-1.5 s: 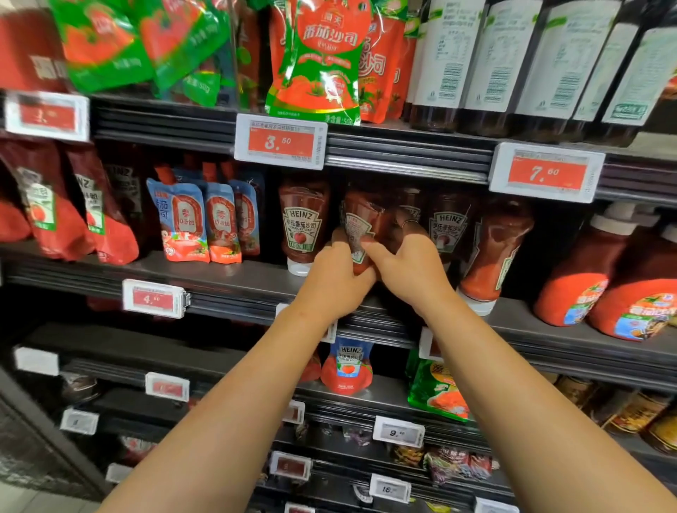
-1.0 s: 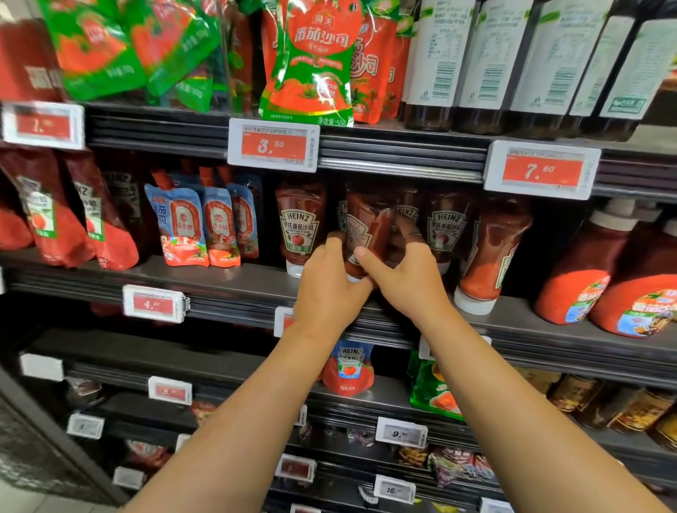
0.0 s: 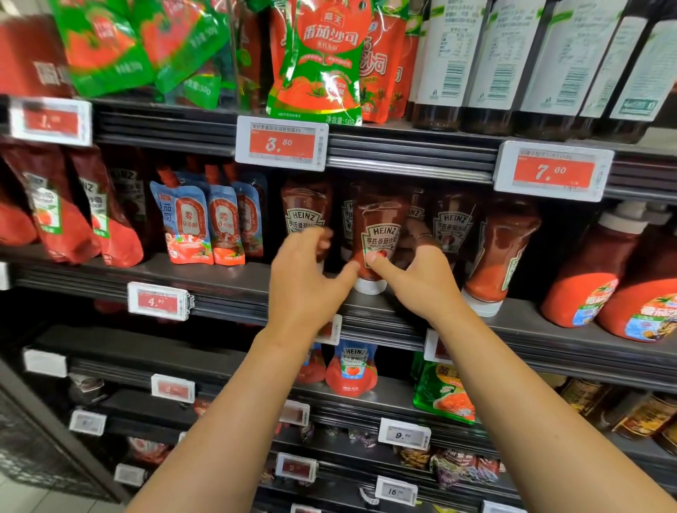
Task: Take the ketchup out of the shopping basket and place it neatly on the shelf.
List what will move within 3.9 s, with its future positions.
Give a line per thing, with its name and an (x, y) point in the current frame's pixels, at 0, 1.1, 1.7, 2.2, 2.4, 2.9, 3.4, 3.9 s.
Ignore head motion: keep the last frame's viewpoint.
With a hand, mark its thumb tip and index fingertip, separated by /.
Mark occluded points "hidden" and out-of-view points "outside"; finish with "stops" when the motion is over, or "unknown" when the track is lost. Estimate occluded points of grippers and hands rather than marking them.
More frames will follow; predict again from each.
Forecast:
Heinz ketchup bottle with white cap: (379, 238) (356, 228) stops
Heinz ketchup bottle with white cap: (498, 257) (498, 257) (498, 257) (446, 249) (423, 247) (416, 244) stops
left hand: (356, 262)/(330, 239) (327, 253)/(289, 235) (467, 278)/(455, 277) (431, 284)/(429, 278) (426, 286)/(410, 272) (418, 279)/(400, 266) (387, 265)/(398, 264) (425, 280)/(395, 266)
right hand: (368, 254)/(388, 235) (337, 251)/(369, 253) (481, 277)/(539, 257) (439, 271)/(443, 265) (424, 267)/(426, 267) (410, 266)/(421, 244) (430, 258)/(425, 247) (414, 257)/(423, 242)

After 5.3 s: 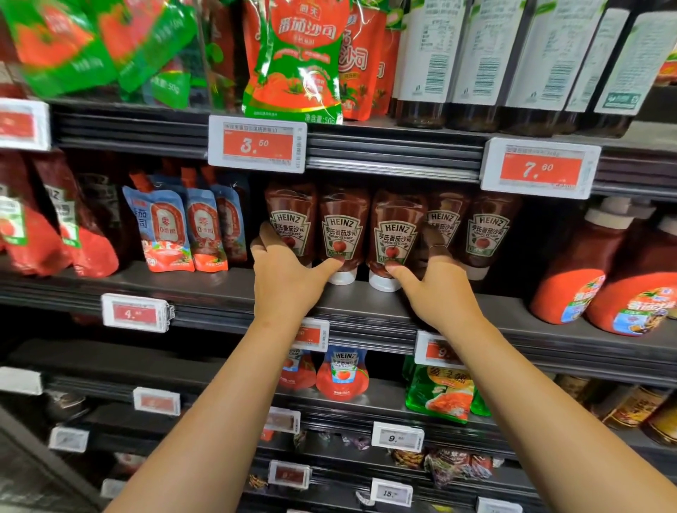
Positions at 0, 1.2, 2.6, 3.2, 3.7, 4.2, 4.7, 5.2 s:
Heinz ketchup bottle with white cap: (395, 238) (380, 239) hidden hidden hidden hidden hidden (413, 231)
Heinz ketchup bottle with white cap: hidden hidden outside outside outside outside outside (458, 445)
Heinz ketchup bottle with white cap: hidden hidden outside outside outside outside outside (576, 495)
left hand: (338, 255)/(279, 245) (291, 258)/(267, 245) outside unknown
right hand: (391, 263)/(425, 223) (383, 280)/(415, 289) outside outside outside outside outside (499, 473)/(472, 404)

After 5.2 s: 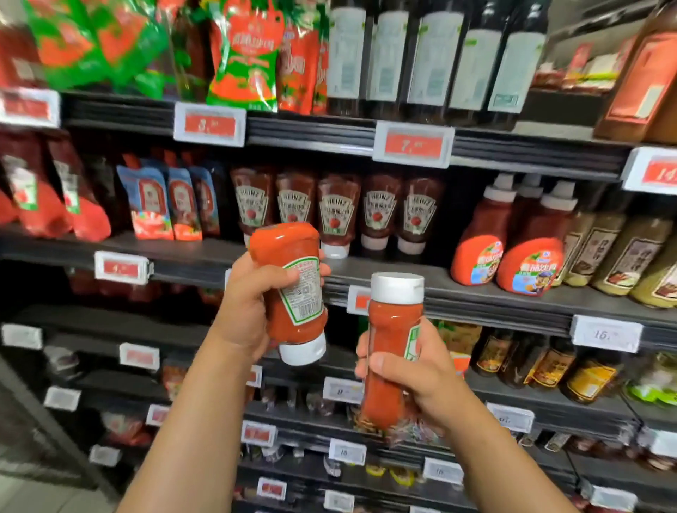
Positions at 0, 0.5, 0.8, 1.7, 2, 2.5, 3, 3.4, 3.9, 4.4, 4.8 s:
Heinz ketchup bottle with white cap: (292, 291) (265, 219) (303, 217) (299, 211) (295, 211) (340, 210) (366, 213) (366, 213) (369, 209) (373, 194) (373, 194)
Heinz ketchup bottle with white cap: (391, 349) (370, 247) (406, 229) (411, 219) (405, 213) (391, 185) (391, 185) (391, 185) (391, 185) (405, 194) (398, 207)
left hand: (297, 277)/(313, 248) (305, 232)/(319, 206) (328, 229)/(338, 209) (325, 219)/(322, 202) (324, 218)/(321, 200) (361, 228)/(361, 219) (378, 243)/(366, 224) (350, 227)/(342, 214) (337, 228)/(331, 165) (370, 262)/(374, 237) (389, 271)/(391, 244)
right hand: (368, 360)/(372, 328) (363, 256)/(387, 238) (390, 239)/(423, 222) (399, 234)/(432, 245) (397, 246)/(432, 239) (337, 264)/(358, 226) (375, 247)/(386, 225) (369, 230)/(397, 197) (383, 233)/(412, 199) (415, 218)/(444, 209) (422, 215)/(446, 192)

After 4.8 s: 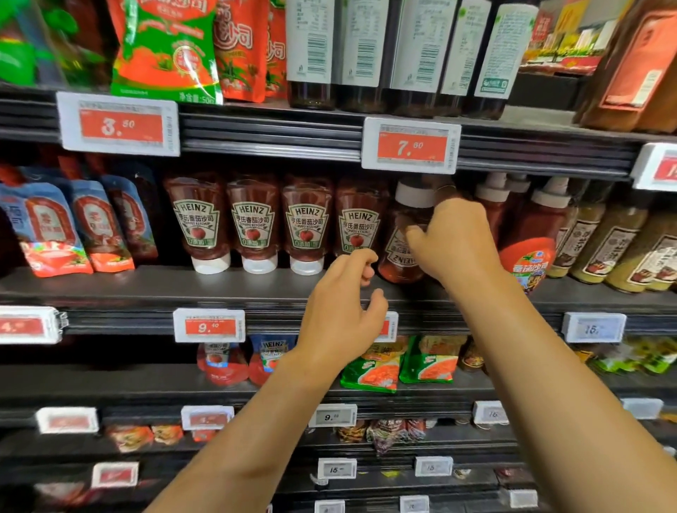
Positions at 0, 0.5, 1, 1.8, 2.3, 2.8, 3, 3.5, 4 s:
Heinz ketchup bottle with white cap: (407, 233) (447, 257) (444, 281) (458, 237) (458, 235) (465, 234) (462, 227) (426, 220) (413, 217)
left hand: (380, 290)/(379, 257) (396, 272)/(395, 269) (420, 251)/(420, 266) (425, 244)/(398, 248) (433, 238)/(408, 230) (426, 226)/(439, 177) (438, 225)/(437, 179) (293, 246)/(238, 223) (274, 238)/(187, 236)
right hand: (408, 219)/(431, 191) (414, 243)/(444, 220) (414, 337)/(424, 271) (391, 282)/(440, 229) (399, 273)/(436, 228) (393, 264)/(424, 236) (400, 256)/(451, 210) (394, 248)/(448, 203) (352, 244)/(428, 206)

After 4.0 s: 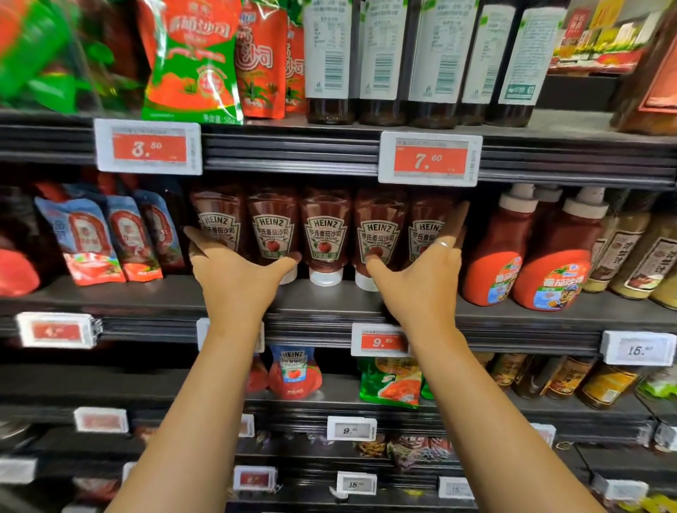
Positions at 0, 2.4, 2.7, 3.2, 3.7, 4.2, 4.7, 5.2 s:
Heinz ketchup bottle with white cap: (379, 237) hidden hidden hidden (389, 228) (389, 228) (389, 228) hidden
Heinz ketchup bottle with white cap: hidden hidden outside outside outside (187, 337) (206, 268) (204, 257)
Heinz ketchup bottle with white cap: hidden outside outside outside outside (320, 343) (310, 267) (358, 260)
right hand: (371, 256)/(450, 217) outside outside outside outside/(235, 485) (295, 334)/(301, 301) (270, 276)/(332, 226) (322, 261)/(375, 254)

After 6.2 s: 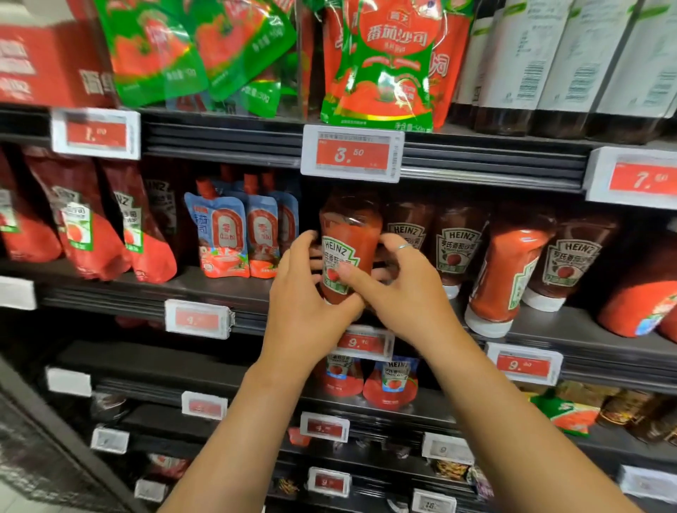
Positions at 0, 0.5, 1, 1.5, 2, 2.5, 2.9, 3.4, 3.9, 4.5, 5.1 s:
Heinz ketchup bottle with white cap: (347, 254) (352, 259) (392, 262) (404, 264) (404, 264) (399, 260) (422, 265) (442, 267) (440, 267) (419, 263) (408, 261)
Heinz ketchup bottle with white cap: (506, 276) (506, 276) (509, 277) (513, 274) (513, 277) (508, 280) (508, 280) (515, 276) (528, 280) (485, 272) (472, 270)
left hand: (367, 288)/(317, 231) (369, 288)/(338, 253) (410, 292)/(377, 260) (493, 309)/(479, 273) (500, 314)/(492, 281) (416, 292)/(379, 257) (436, 296)/(406, 259) (458, 299)/(425, 259) (451, 306)/(422, 261) (430, 300)/(402, 253) (421, 302)/(391, 253)
right hand: (338, 268)/(354, 248) (377, 280)/(391, 243) (480, 301)/(532, 265) (470, 304)/(515, 273) (472, 312)/(497, 281) (504, 314)/(511, 286) (489, 310)/(511, 284) (484, 308)/(520, 276) (489, 310)/(536, 277) (449, 301)/(495, 270) (438, 303)/(487, 267)

